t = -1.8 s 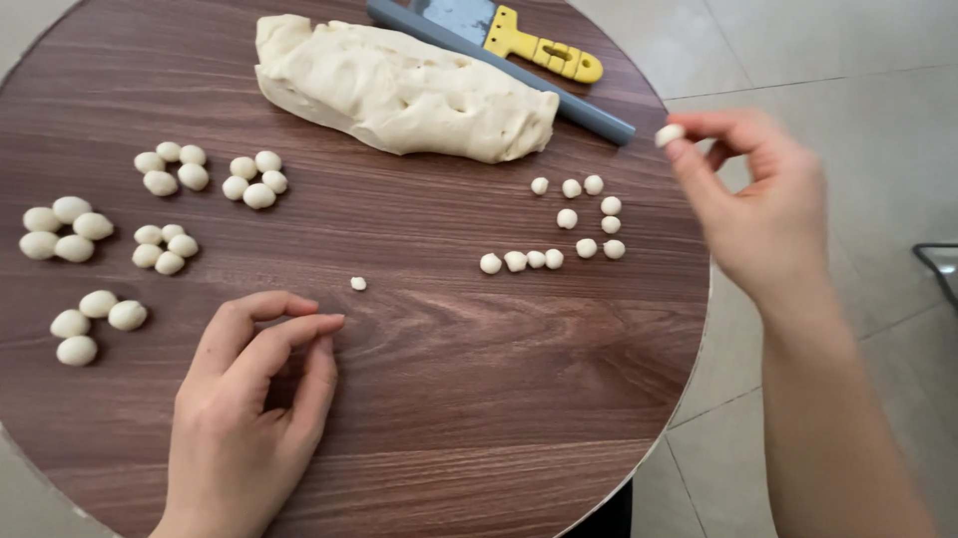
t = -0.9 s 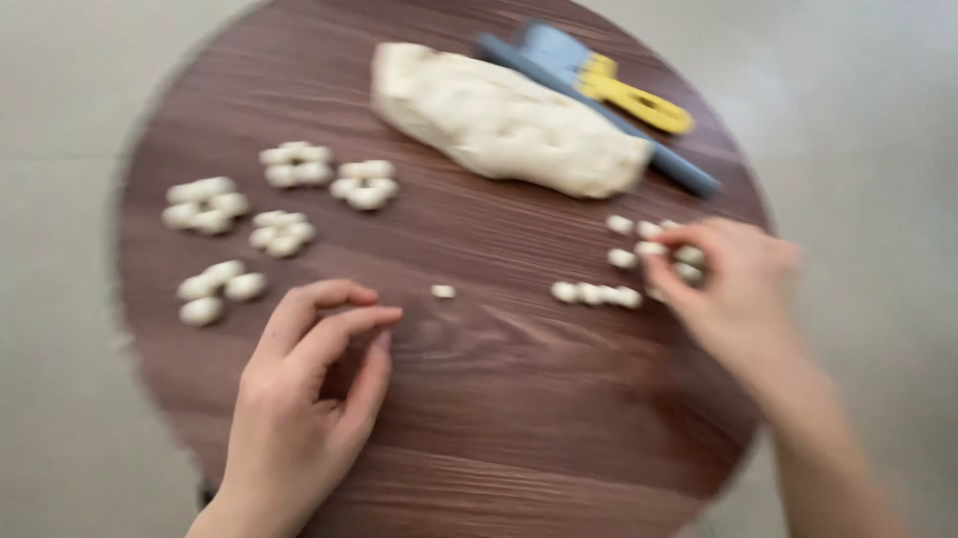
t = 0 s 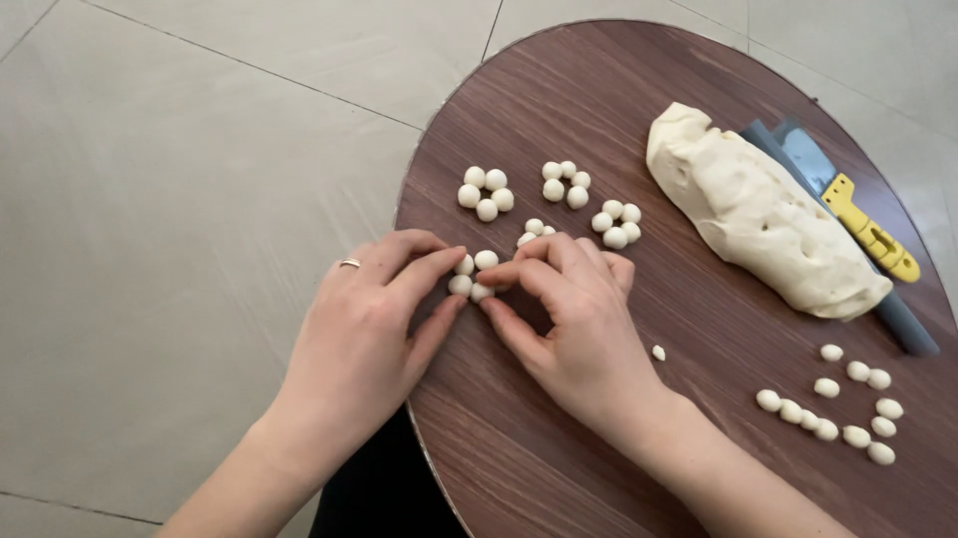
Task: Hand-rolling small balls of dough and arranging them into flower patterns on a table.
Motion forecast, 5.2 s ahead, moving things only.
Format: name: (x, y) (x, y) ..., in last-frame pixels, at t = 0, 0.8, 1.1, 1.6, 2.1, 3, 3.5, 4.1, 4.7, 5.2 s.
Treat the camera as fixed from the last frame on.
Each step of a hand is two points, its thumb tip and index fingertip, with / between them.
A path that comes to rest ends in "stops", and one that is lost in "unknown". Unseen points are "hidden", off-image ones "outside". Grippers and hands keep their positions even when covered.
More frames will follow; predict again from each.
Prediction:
small dough ball: (482, 291) (485, 291) (500, 283) stops
small dough ball: (768, 400) (768, 400) (768, 400) (768, 400) (769, 393) (753, 378) (546, 119) (533, 110) (514, 104) (514, 104)
small dough ball: (790, 411) (790, 411) (790, 411) (790, 411) (790, 411) (791, 406) (728, 371) (635, 298) (782, 321) (786, 330)
left hand: (453, 303)/(459, 255) (462, 300)/(469, 257) (468, 326)/(472, 265) (680, 453)/(717, 417) (774, 406)/(794, 375) (759, 394)/(766, 378) (559, 141)/(566, 122) (528, 121)/(541, 101) (679, 235)/(693, 210) (778, 335)/(783, 326)
right hand: (489, 310)/(486, 288) (506, 305)/(491, 258) (594, 340)/(579, 285) (842, 416)/(832, 408) (858, 435)/(866, 414) (784, 415)/(799, 401) (728, 391)/(723, 362) (638, 325)/(629, 289) (777, 348)/(784, 308) (782, 358)/(821, 316)

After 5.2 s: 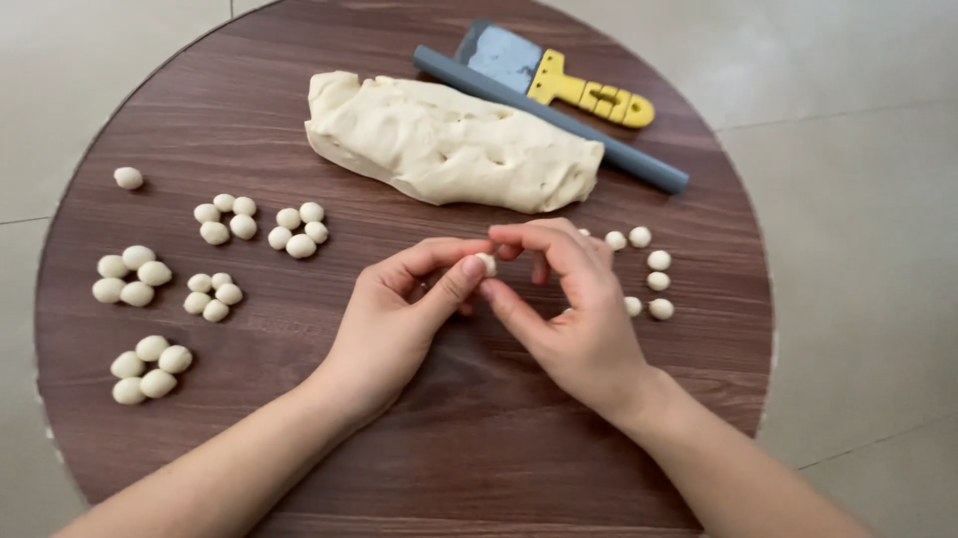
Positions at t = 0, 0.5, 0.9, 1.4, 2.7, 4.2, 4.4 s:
small dough ball: (485, 265) (493, 266) (498, 290) (502, 275) (489, 273) (512, 279) (504, 278)
left hand: (475, 275)/(494, 256) (477, 272)/(483, 239) (476, 277)/(499, 251) (500, 305)/(500, 252) (489, 294)/(514, 292) (489, 289)/(513, 288) (488, 290)/(508, 282)
right hand: (488, 295)/(492, 239) (498, 298)/(504, 264) (513, 296)/(510, 264) (522, 287)/(510, 270) (507, 295)/(506, 291) (513, 293)/(508, 263) (499, 306)/(501, 261)

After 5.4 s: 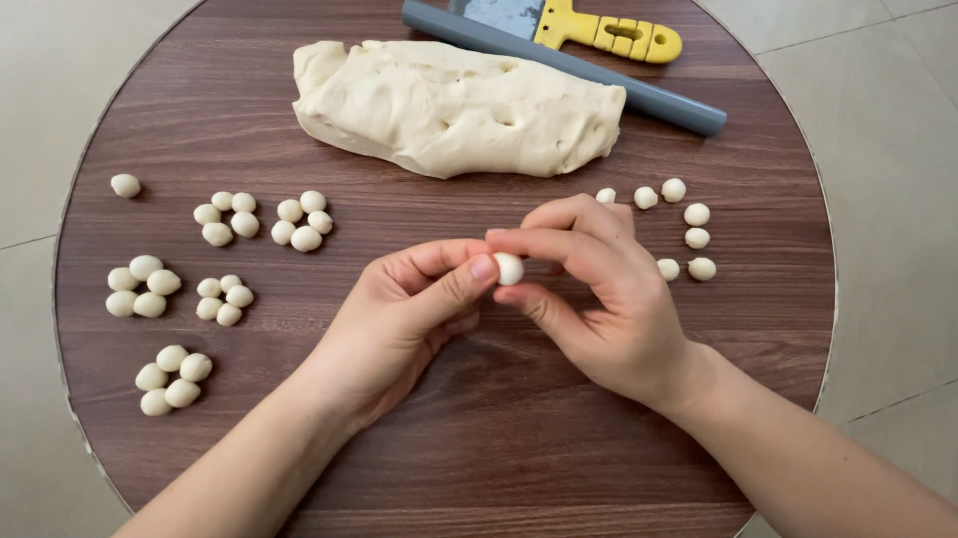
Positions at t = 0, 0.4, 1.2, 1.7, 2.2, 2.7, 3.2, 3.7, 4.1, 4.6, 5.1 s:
small dough ball: (126, 185) (126, 185) (126, 185) (126, 185) (126, 185) (126, 185) (127, 190) (109, 194) (106, 197) (72, 192) (72, 192)
small dough ball: (507, 269) (504, 256) (504, 267) (504, 269) (485, 273) (491, 271) (141, 206) (74, 182) (102, 186) (89, 175) (89, 175)
left hand: (478, 268)/(502, 263) (482, 266)/(505, 260) (480, 270)/(506, 271) (481, 275)/(507, 268) (487, 294)/(493, 241) (245, 220)/(273, 172) (67, 206)/(86, 204) (91, 227)/(81, 196) (99, 223)/(79, 197) (81, 219)/(29, 173) (359, 340)/(389, 312)
right hand: (497, 293)/(494, 242) (497, 291)/(493, 228) (497, 291)/(490, 237) (492, 287)/(496, 251) (497, 296)/(494, 254) (500, 297)/(493, 257) (162, 237)/(163, 183) (98, 182)/(88, 169) (129, 187)/(113, 176) (155, 182)/(98, 128) (711, 213)/(703, 191)

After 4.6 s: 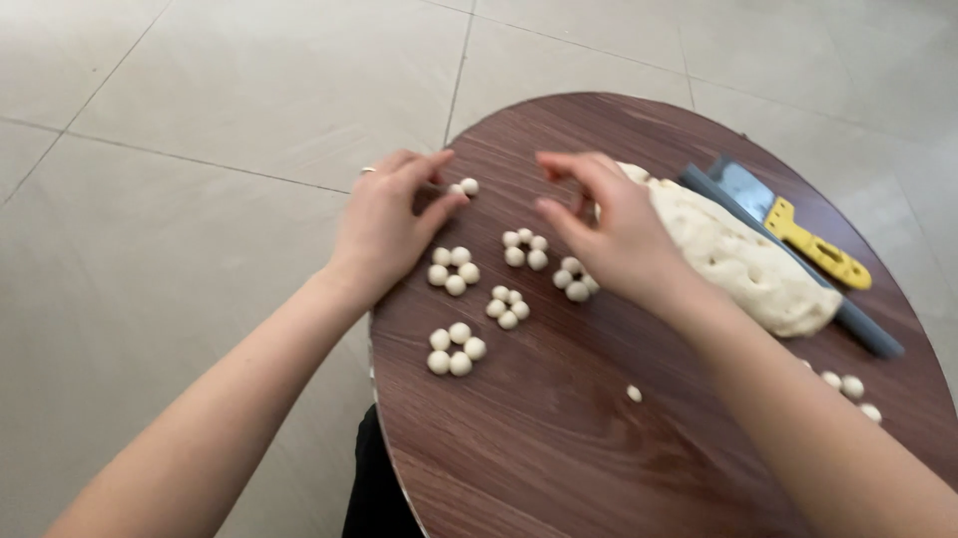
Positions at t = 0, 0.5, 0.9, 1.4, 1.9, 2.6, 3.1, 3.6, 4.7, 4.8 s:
small dough ball: (865, 449) (865, 449) (865, 449) (862, 440) (549, 264) (450, 189) (454, 192) (456, 194) (472, 202) (472, 202)
small dough ball: (870, 412) (870, 412) (870, 412) (870, 412) (860, 401) (517, 205) (480, 187) (478, 188) (494, 192) (494, 192)
left hand: (462, 202)/(454, 159) (678, 394)/(714, 386) (819, 450)/(832, 447) (850, 451)/(868, 441) (549, 283)/(548, 252) (444, 205)/(447, 140) (450, 205)/(445, 132) (458, 216)/(448, 140) (674, 429)/(708, 419) (674, 434)/(713, 427)
right hand: (542, 210)/(536, 163) (919, 429)/(918, 410) (867, 466)/(893, 430) (889, 470)/(921, 442) (852, 411)/(853, 400) (523, 224)/(519, 197) (486, 200)/(484, 167) (485, 205)/(482, 170) (897, 397)/(892, 376) (869, 405)/(869, 379)

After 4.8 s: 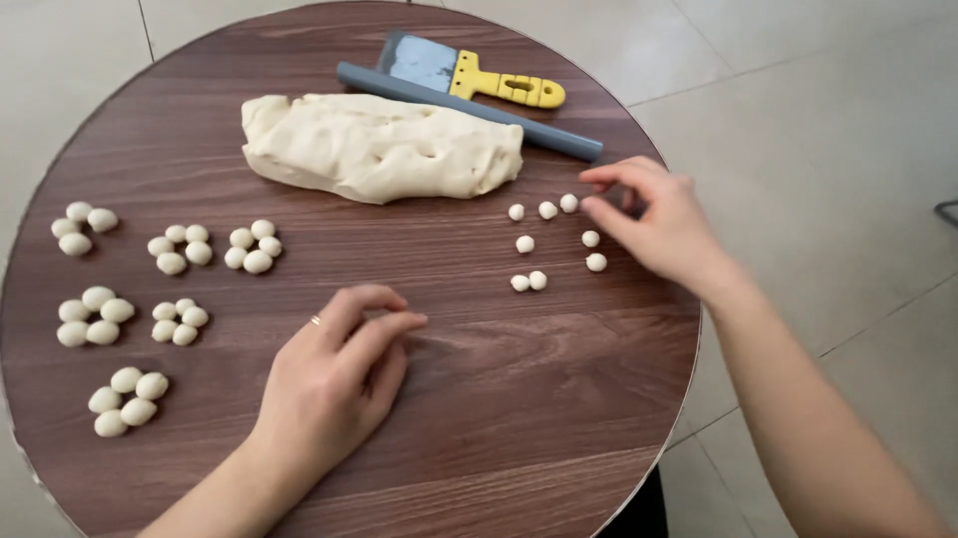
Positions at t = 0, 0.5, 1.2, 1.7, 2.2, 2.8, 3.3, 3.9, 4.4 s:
small dough ball: (64, 229) (64, 229) (64, 229) (85, 223) (95, 219) (77, 235) stops
small dough ball: (102, 220) (102, 220) (102, 220) (119, 214) (134, 210) (114, 225) stops
small dough ball: (569, 203) (552, 185) (123, 240) (131, 228) (138, 227) (108, 243) stops
left hand: (395, 343)/(414, 319) (394, 346)/(408, 323) (107, 246)/(70, 198) (113, 247)/(91, 209) (113, 243)/(90, 209) (7, 234)/(2, 206) (489, 333)/(508, 300) (554, 296)/(542, 268) (543, 302)/(539, 284)
right hand: (591, 205)/(587, 181) (556, 201)/(552, 185) (133, 244)/(124, 225) (148, 234)/(135, 221) (149, 228)/(121, 195) (348, 223)/(330, 207) (616, 272)/(607, 246) (597, 270)/(622, 236) (580, 275)/(603, 241)

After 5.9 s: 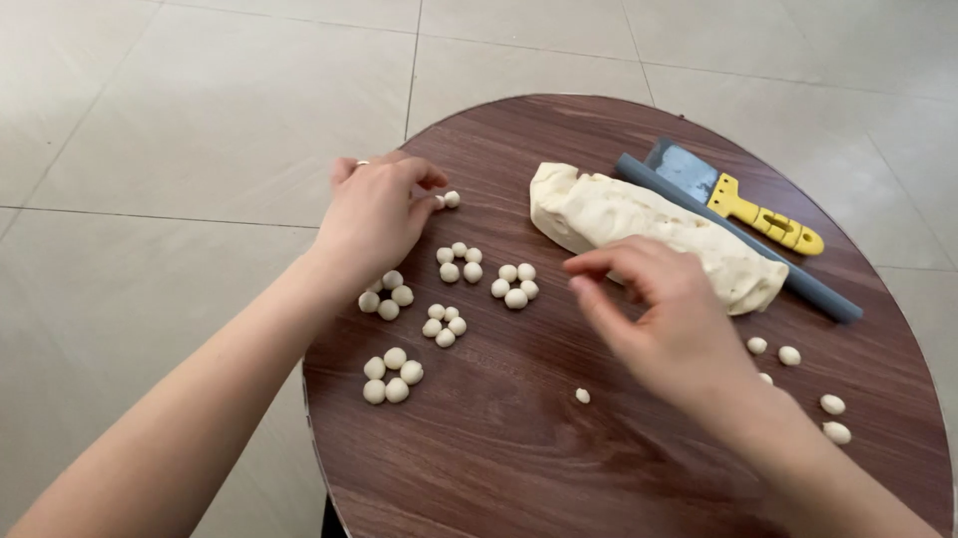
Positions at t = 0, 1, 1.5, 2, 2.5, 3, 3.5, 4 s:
small dough ball: (756, 345) (756, 345) (651, 320) (511, 287) (379, 201) hidden hidden hidden
small dough ball: (789, 356) (789, 356) (789, 356) (765, 334) (495, 228) (455, 212) (454, 212) hidden
left hand: (432, 201)/(437, 190) (759, 390)/(751, 317) (739, 357)/(728, 343) (501, 308)/(502, 287) (378, 200)/(374, 194) (415, 213)/(414, 203) (422, 225)/(420, 218) (423, 213)/(427, 203)
right hand: (579, 291)/(569, 277) (842, 403)/(838, 391) (832, 383)/(834, 366) (760, 340)/(756, 329) (502, 243)/(488, 215) (461, 224)/(452, 208) (458, 220)/(450, 205) (452, 211)/(439, 190)

